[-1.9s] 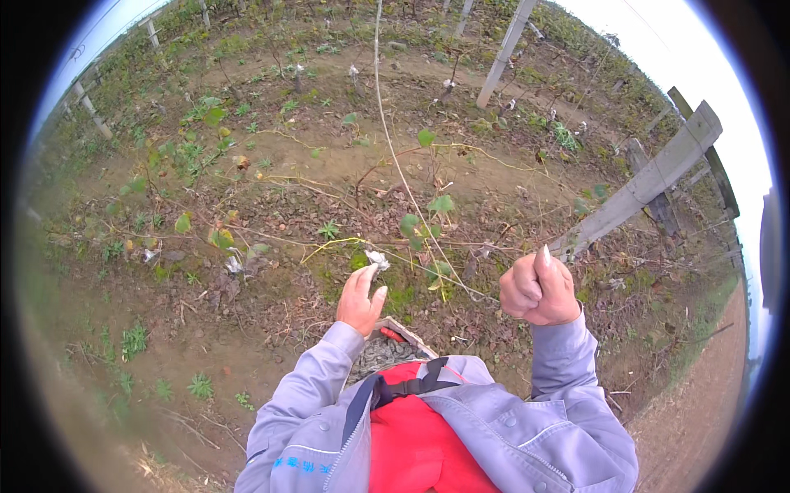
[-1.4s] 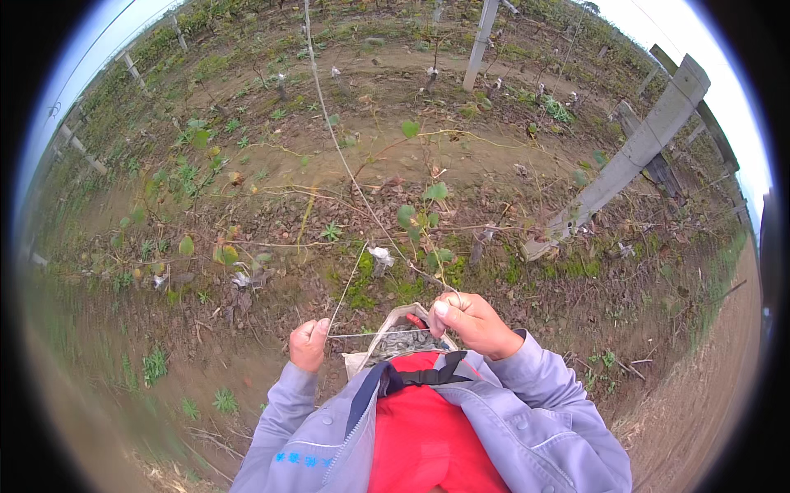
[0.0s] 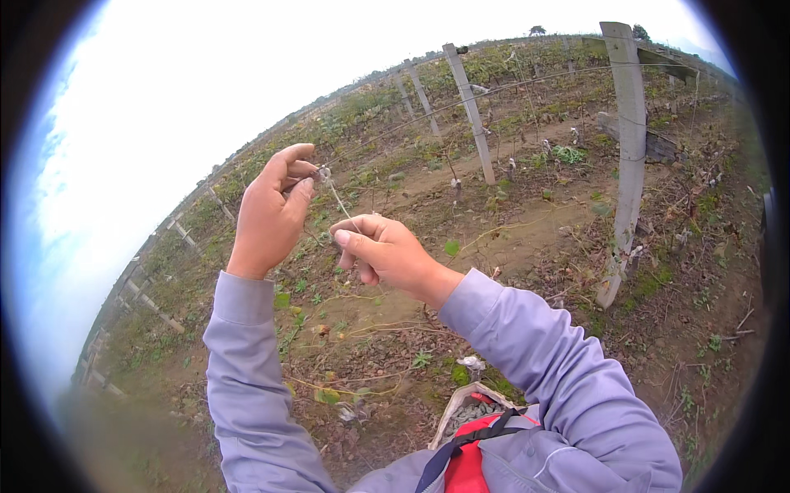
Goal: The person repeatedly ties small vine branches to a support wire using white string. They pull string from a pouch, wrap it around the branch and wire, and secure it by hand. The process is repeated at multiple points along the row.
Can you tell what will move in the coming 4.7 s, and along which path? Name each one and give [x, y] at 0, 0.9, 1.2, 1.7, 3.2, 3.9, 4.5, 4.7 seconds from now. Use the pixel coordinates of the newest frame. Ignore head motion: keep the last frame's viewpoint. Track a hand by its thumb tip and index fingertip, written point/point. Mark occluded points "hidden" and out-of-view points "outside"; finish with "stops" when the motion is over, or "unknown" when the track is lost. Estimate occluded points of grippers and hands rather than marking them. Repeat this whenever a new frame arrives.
white string: [338, 201] [326, 226] [331, 220] [342, 220] [344, 231] [350, 227] [435, 367] [448, 376]
left hand: [311, 185]/[308, 152] [315, 224]/[317, 216] [316, 224]/[319, 220] [341, 236]/[330, 239] [360, 243]/[334, 226] [346, 227]/[338, 227] [311, 215]/[303, 206] [287, 257]/[281, 245]
right hand: [342, 237]/[336, 235] [331, 235]/[325, 227] [347, 226]/[346, 235] [393, 256]/[396, 265] [355, 245]/[355, 242] [370, 242]/[363, 244] [427, 354]/[424, 358] [444, 361]/[440, 365]

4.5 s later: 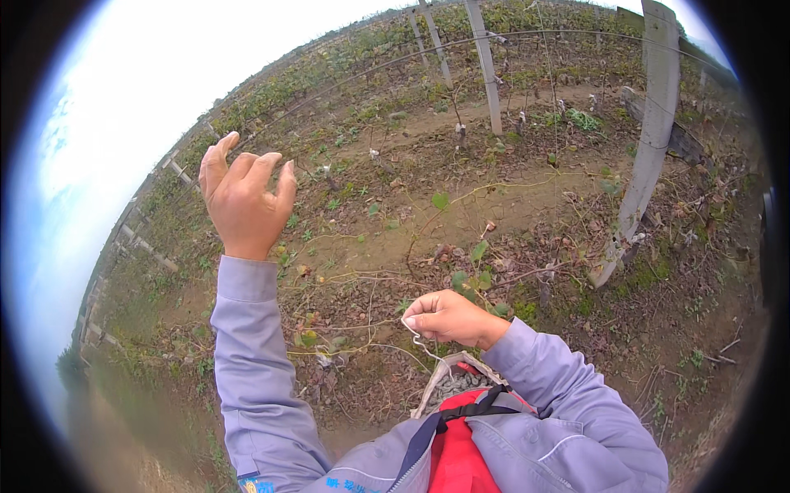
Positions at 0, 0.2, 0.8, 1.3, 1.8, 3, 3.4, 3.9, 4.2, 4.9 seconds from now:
white string: [413, 335] [427, 344] [408, 359] [374, 391] [375, 391] [362, 427] [372, 424] [370, 408] [371, 404] [378, 397]
left hand: [285, 166]/[276, 156] [253, 217]/[246, 204] [400, 371]/[411, 371] [342, 398]/[349, 396] [367, 412]/[379, 409] [374, 433]/[378, 429] [372, 433]/[376, 437] [360, 398]/[368, 405] [359, 392]/[366, 400] [378, 418]/[380, 413]
right hand: [407, 321]/[403, 324] [425, 328]/[421, 331] [420, 353]/[421, 351] [409, 372]/[411, 372] [385, 385]/[386, 382] [366, 431]/[335, 426] [381, 430]/[373, 422] [385, 424]/[377, 421] [382, 421]/[373, 415] [384, 401]/[377, 383]

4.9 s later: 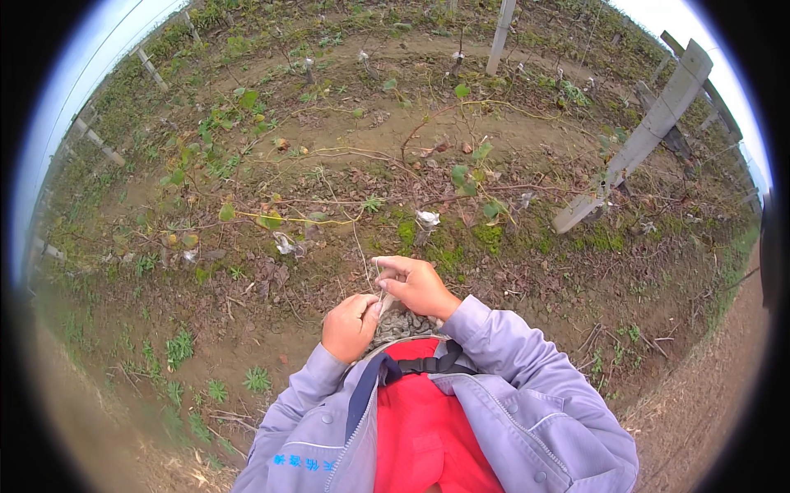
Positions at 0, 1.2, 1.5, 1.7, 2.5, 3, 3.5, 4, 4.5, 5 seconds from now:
white string: [375, 281] [397, 294] [400, 316] [397, 299] [391, 272] [391, 306] [398, 305] [408, 307] [383, 326] [395, 318]
left hand: [376, 306]/[377, 300] [398, 330]/[393, 325] [394, 323]/[389, 319] [395, 328]/[392, 323] [395, 309]/[399, 297] [386, 318]/[387, 311] [356, 290]/[352, 262] [403, 328]/[398, 292] [355, 328]/[351, 326] [226, 395]/[217, 386]
right hand: [380, 287]/[371, 264] [410, 309]/[398, 291] [412, 324]/[391, 313] [407, 312]/[395, 297] [399, 276]/[388, 262] [407, 320]/[395, 312] [411, 318]/[401, 314] [419, 310]/[408, 311] [414, 326]/[411, 326] [461, 293]/[455, 299]

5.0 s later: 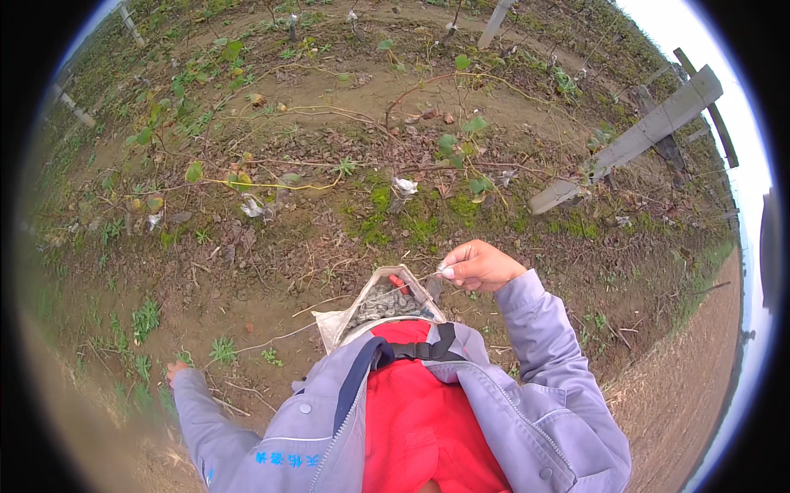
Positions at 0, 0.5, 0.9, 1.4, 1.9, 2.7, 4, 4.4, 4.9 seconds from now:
white string: [370, 291] [406, 263] [400, 280] [414, 269] [592, 140] [491, 244] [474, 236] [457, 273] [462, 269]
left hand: [194, 371]/[184, 363] [170, 342]/[157, 340] [402, 296]/[401, 281] [284, 288]/[278, 290] [191, 415]/[178, 414] [486, 233]/[505, 221] [459, 275]/[451, 272] [447, 259]/[446, 253] [453, 256]/[448, 251]
right hand: [449, 273]/[441, 277] [419, 262]/[413, 267] [410, 282]/[406, 287] [524, 254]/[521, 249] [629, 185]/[629, 186] [505, 252]/[489, 257] [477, 244]/[473, 222] [478, 292]/[454, 275] [473, 296]/[452, 267]

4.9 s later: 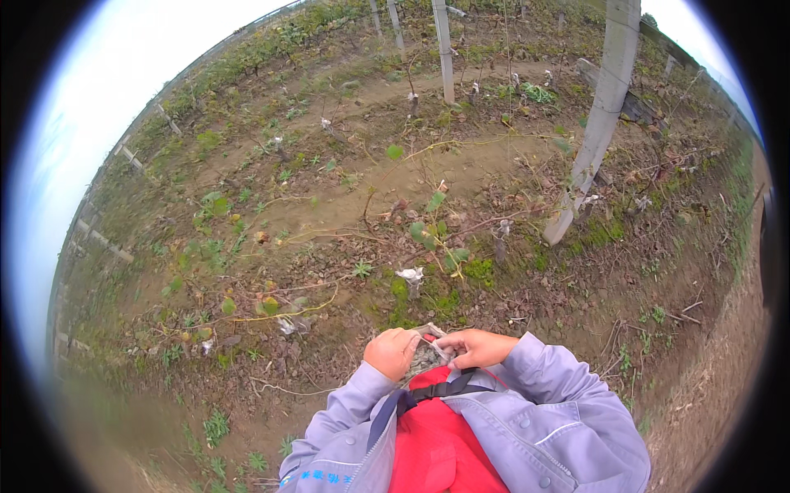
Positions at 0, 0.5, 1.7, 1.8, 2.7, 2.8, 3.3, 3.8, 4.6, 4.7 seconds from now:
white string: [434, 349] [438, 358] [418, 325] [423, 338] [420, 338] [419, 345] [426, 352] [409, 350] stops
left hand: [419, 341]/[416, 337] [423, 344]/[421, 339] [418, 350]/[416, 345] [407, 341]/[406, 337] [407, 358]/[403, 323] [420, 362]/[421, 331] [425, 362]/[420, 356] [402, 350]/[402, 346] [413, 354]/[408, 352] [414, 354]/[409, 350]
right hand: [452, 369]/[429, 348] [456, 380]/[426, 358] [430, 341]/[412, 316] [432, 354]/[416, 341] [430, 340]/[418, 344] [429, 349]/[418, 354] [431, 362]/[426, 358] [419, 353]/[411, 347] [423, 358]/[420, 357] [422, 357]/[419, 354]

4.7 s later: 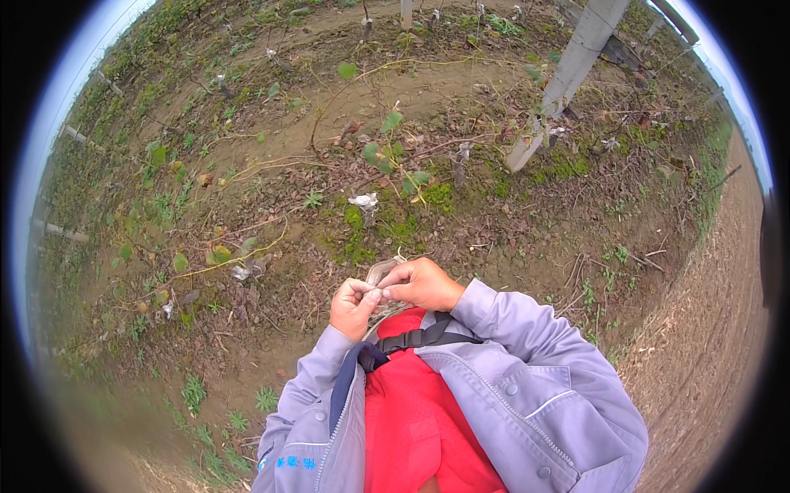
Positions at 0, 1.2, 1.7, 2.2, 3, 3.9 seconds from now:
white string: [375, 292] [392, 307] [391, 282] [377, 274] [392, 287] [397, 286]
left hand: [376, 292]/[370, 288] [381, 289]/[382, 282] [385, 292]/[387, 285] [389, 288]/[391, 284] [389, 295]/[387, 289] [393, 297]/[393, 292]
right hand: [386, 295]/[381, 291] [405, 306]/[400, 302] [399, 281]/[395, 274] [392, 273]/[383, 266] [399, 284]/[403, 280] [406, 277]/[406, 273]

